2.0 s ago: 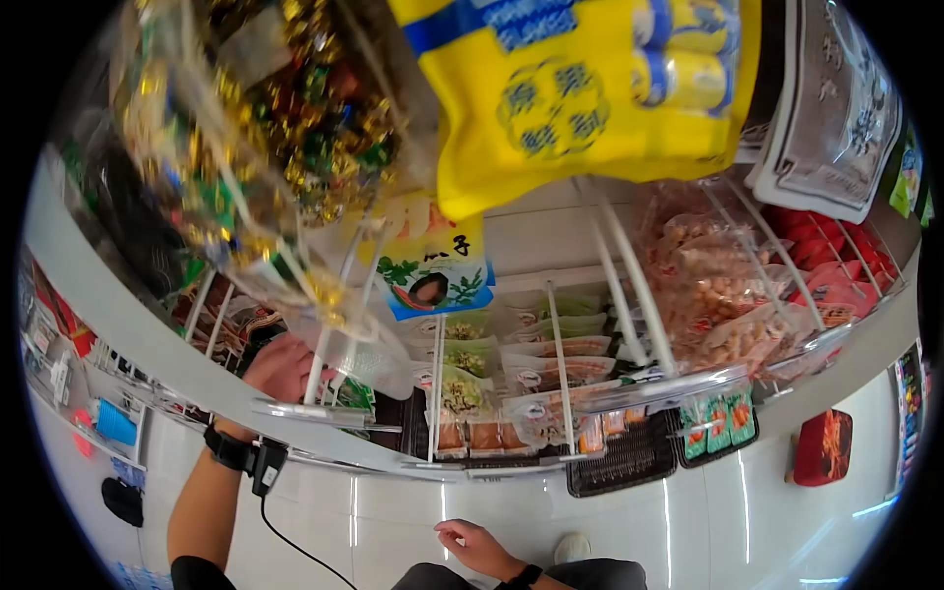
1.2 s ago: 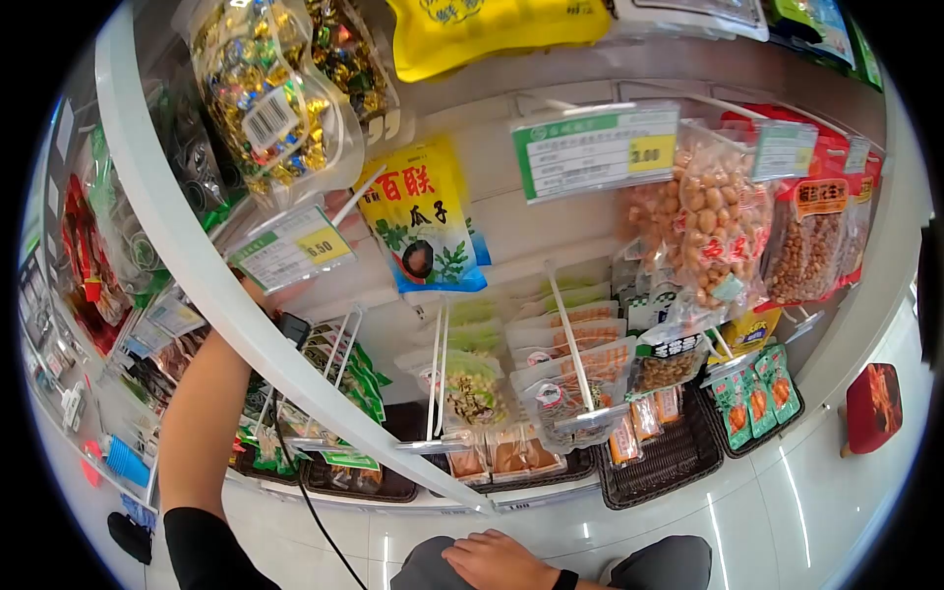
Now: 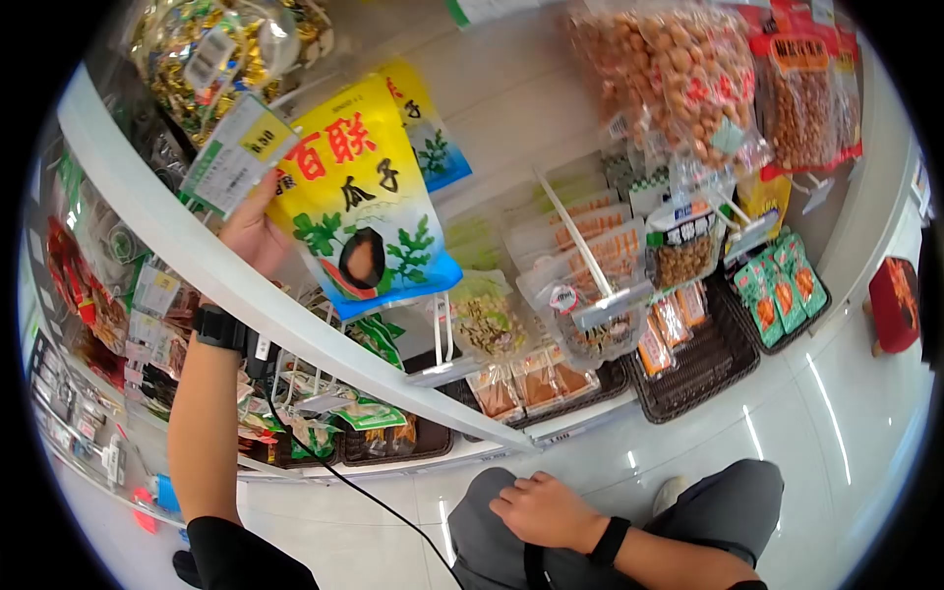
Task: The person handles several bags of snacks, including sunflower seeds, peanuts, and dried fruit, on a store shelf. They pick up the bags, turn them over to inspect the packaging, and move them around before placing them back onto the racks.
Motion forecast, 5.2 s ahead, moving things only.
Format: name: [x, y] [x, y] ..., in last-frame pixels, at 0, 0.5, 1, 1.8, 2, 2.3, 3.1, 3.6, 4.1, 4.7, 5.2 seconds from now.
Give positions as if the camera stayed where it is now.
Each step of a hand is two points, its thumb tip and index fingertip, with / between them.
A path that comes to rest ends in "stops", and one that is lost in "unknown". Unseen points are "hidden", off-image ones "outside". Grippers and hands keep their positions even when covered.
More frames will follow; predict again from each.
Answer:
yellow and blue melon seed bag: [420, 130] [420, 130] [420, 130] [420, 130] [420, 130] [420, 130] [380, 119] [370, 106] [419, 132] [427, 160] [449, 170]
left hand: [267, 170]/[297, 147] [250, 173]/[288, 146] [244, 174]/[283, 154] [205, 277]/[246, 254] [250, 248]/[244, 249] [242, 245]/[247, 254] [237, 241]/[242, 263] [240, 250]/[243, 266] [242, 247]/[245, 259] [236, 245]/[244, 260] [248, 248]/[251, 253]
right hand: [510, 512]/[508, 510] [509, 518]/[513, 517] [504, 519]/[507, 517] [512, 199]/[506, 176] [501, 130]/[499, 119] [433, 113]/[437, 92] [376, 113]/[380, 107] [360, 89]/[353, 87] [334, 96]/[316, 108] [338, 111]/[332, 119] [415, 108]/[437, 76]

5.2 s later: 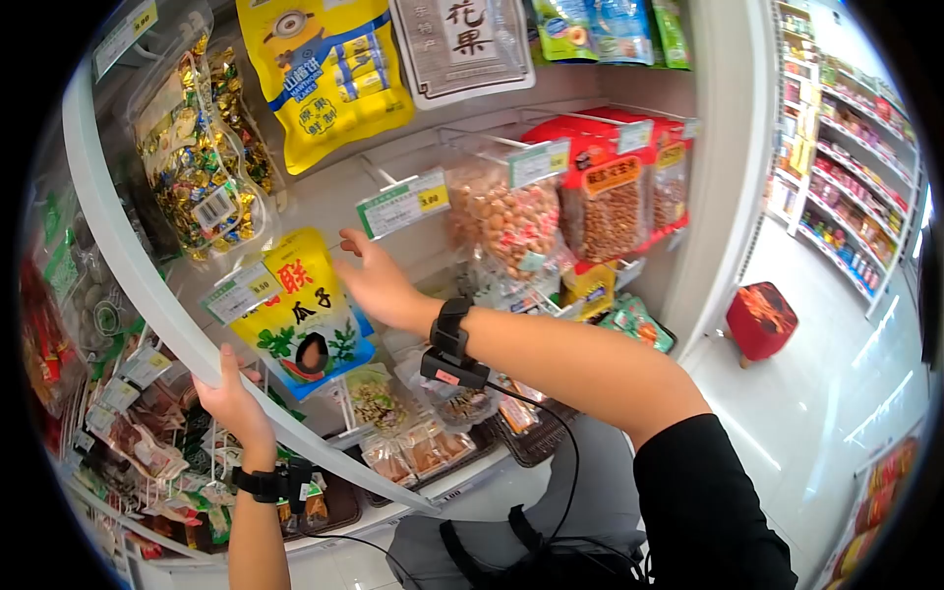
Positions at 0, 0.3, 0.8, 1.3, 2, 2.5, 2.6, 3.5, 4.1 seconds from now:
clear bag of coated peanuts: [453, 231] [453, 231] [453, 231] [453, 231] [453, 231] [453, 231] [453, 231] [453, 231] [463, 170]
left hand: [223, 342]/[218, 345] [229, 341]/[220, 339] [230, 341]/[225, 335] [220, 342]/[211, 334] [196, 366]/[191, 377] [451, 309]/[445, 303] [480, 283]/[473, 277] [428, 189]/[428, 184] [425, 181]/[422, 170]
right hand: [334, 257]/[345, 227] [363, 333]/[373, 286] [485, 478]/[471, 466] [590, 383]/[582, 372] [664, 150]/[669, 121] [628, 137]/[633, 132] [627, 140]/[630, 131] [620, 142]/[622, 129] [622, 142]/[622, 129]

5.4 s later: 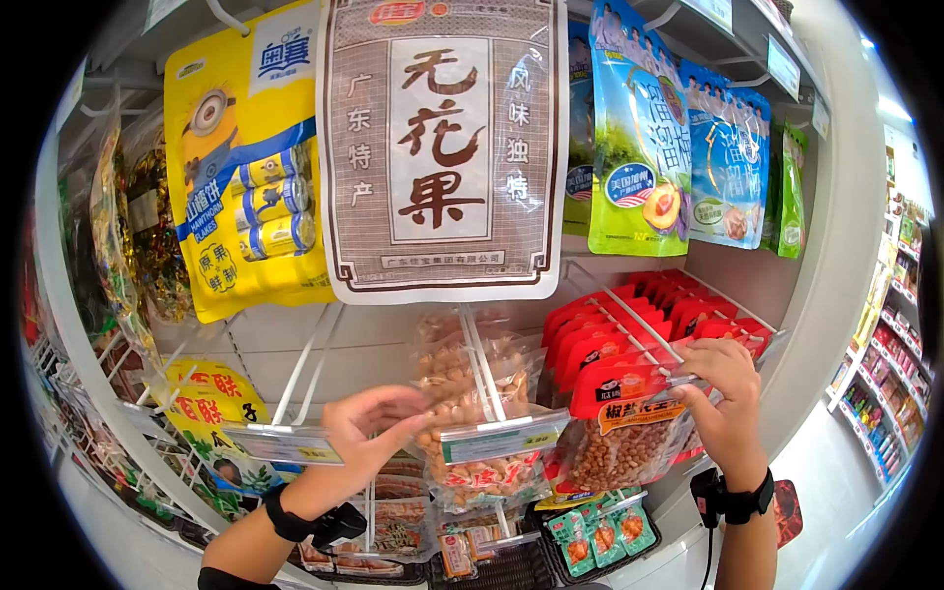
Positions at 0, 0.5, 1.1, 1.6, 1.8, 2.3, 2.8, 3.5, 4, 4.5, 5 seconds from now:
clear bag of coated peanuts: [469, 369] [464, 362] [455, 360] [455, 360] [455, 353] [455, 360] [459, 359] [459, 351] [462, 347] [461, 352] [469, 356]
left hand: [420, 420]/[423, 396] [440, 396]/[466, 382] [394, 370]/[424, 374] [394, 348]/[397, 329] [402, 345]/[407, 323] [422, 341]/[429, 327] [442, 324]/[459, 321] [420, 315]/[430, 303] [434, 306]/[450, 295] [418, 297]/[438, 289] [363, 368]/[378, 337]
right hand: [673, 389]/[684, 370] [673, 389]/[683, 371] [673, 390]/[684, 371] [672, 390]/[684, 369] [672, 391]/[684, 370] [672, 390]/[682, 368] [672, 390]/[682, 368] [672, 390]/[684, 368] [673, 389]/[682, 368] [672, 386]/[683, 366] [687, 384]/[699, 348]

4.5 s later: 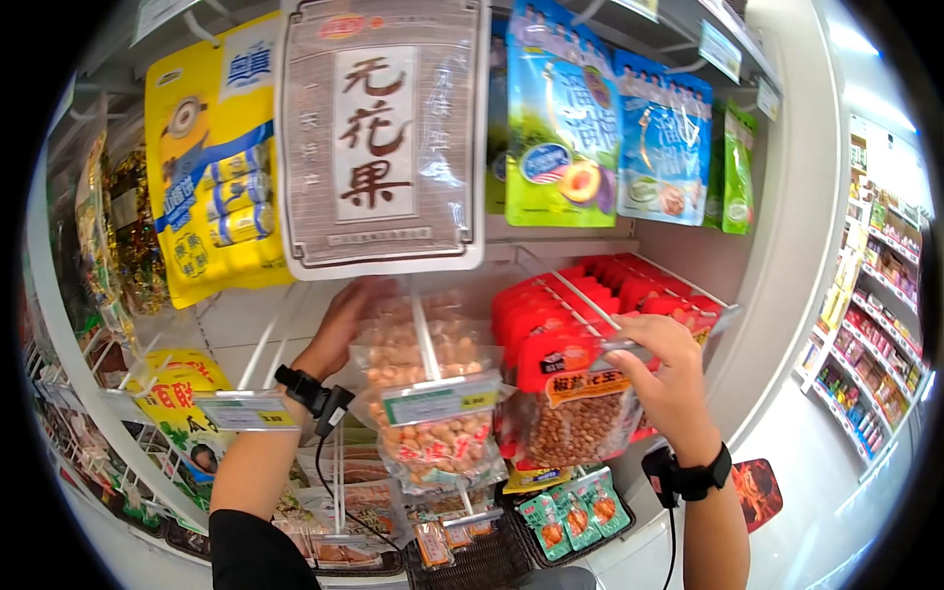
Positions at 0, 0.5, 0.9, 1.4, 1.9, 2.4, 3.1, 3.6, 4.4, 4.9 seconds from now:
left hand: [372, 282]/[392, 275] [321, 348]/[337, 322] [336, 382]/[346, 342] [344, 465]/[341, 442] [614, 451]/[602, 427] [580, 274]/[547, 275] [503, 286]/[493, 288] [505, 269]/[486, 276] [542, 273]/[530, 273] [546, 270]/[524, 273]
right hand: [611, 354]/[622, 336] [624, 351]/[636, 317] [658, 361]/[666, 322] [691, 461]/[688, 439] [689, 415]/[693, 401] [771, 407]/[767, 386] [730, 578]/[727, 559] outside/[715, 586] outside outside

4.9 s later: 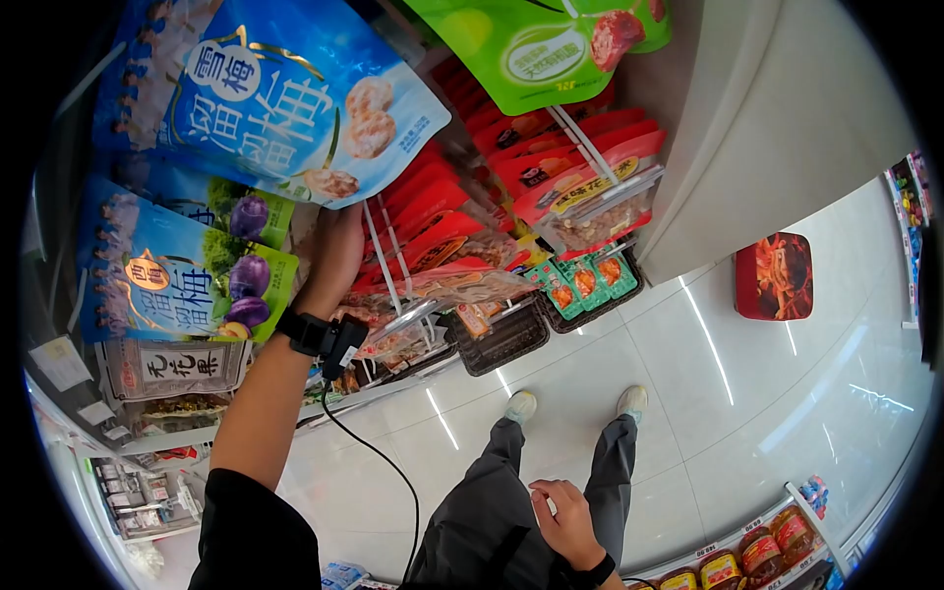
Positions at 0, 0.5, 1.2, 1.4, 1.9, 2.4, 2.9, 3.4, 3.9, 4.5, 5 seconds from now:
left hand: [355, 183]/[354, 169] [348, 196]/[365, 199] [362, 223]/[375, 224] [353, 222]/[368, 222] [366, 247]/[386, 238] [388, 289]/[393, 280] [390, 293]/[395, 284] [387, 299]/[392, 290] [373, 294]/[377, 288] [379, 346]/[376, 325] [470, 577]/[459, 499]
right hand: [536, 493]/[534, 485] [537, 492]/[535, 485] [547, 486]/[544, 480] [545, 487]/[543, 481] [542, 486]/[540, 481] [544, 486]/[542, 480] [547, 484]/[544, 480] [550, 482]/[547, 478] [562, 478]/[560, 472] [564, 484]/[563, 479] [459, 515]/[448, 449]

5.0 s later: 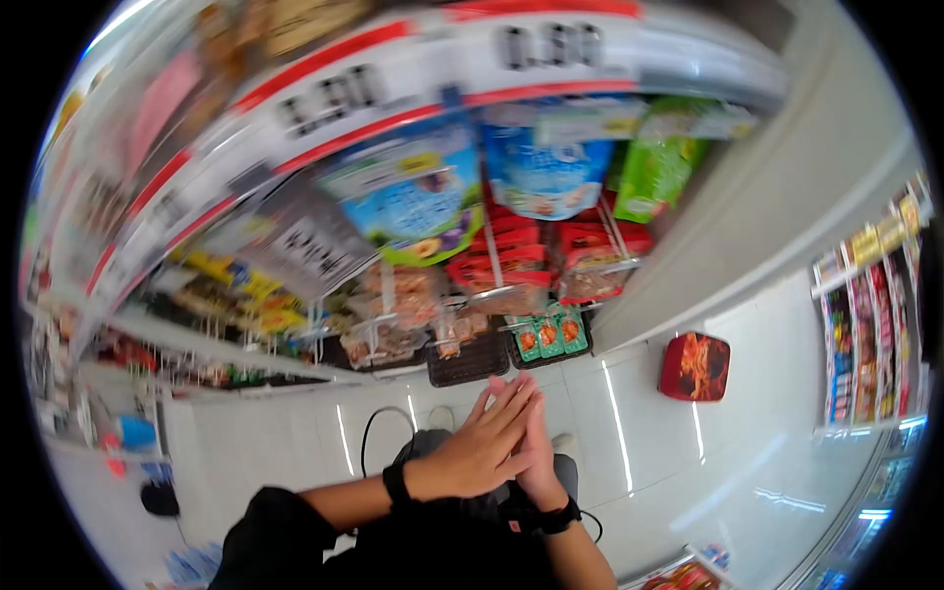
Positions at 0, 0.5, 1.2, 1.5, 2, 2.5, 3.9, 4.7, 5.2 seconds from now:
yellow sunflower seed bag: hidden hidden hidden hidden [529, 300] [518, 298] [520, 319] stops
left hand: [535, 454]/[534, 395] [461, 495]/[433, 439] [351, 499]/[348, 485] [427, 452]/[427, 447] [493, 333]/[490, 322] [497, 308]/[491, 300] [491, 311]/[487, 301] [491, 315]/[480, 302] [488, 331]/[478, 321]
right hand: [537, 402]/[517, 372] [412, 487]/[402, 462] [374, 519]/[398, 526] [523, 436]/[532, 440] [540, 303]/[544, 294] [528, 287]/[529, 275] [522, 304]/[519, 298] [523, 308]/[526, 290] [523, 303]/[530, 283]

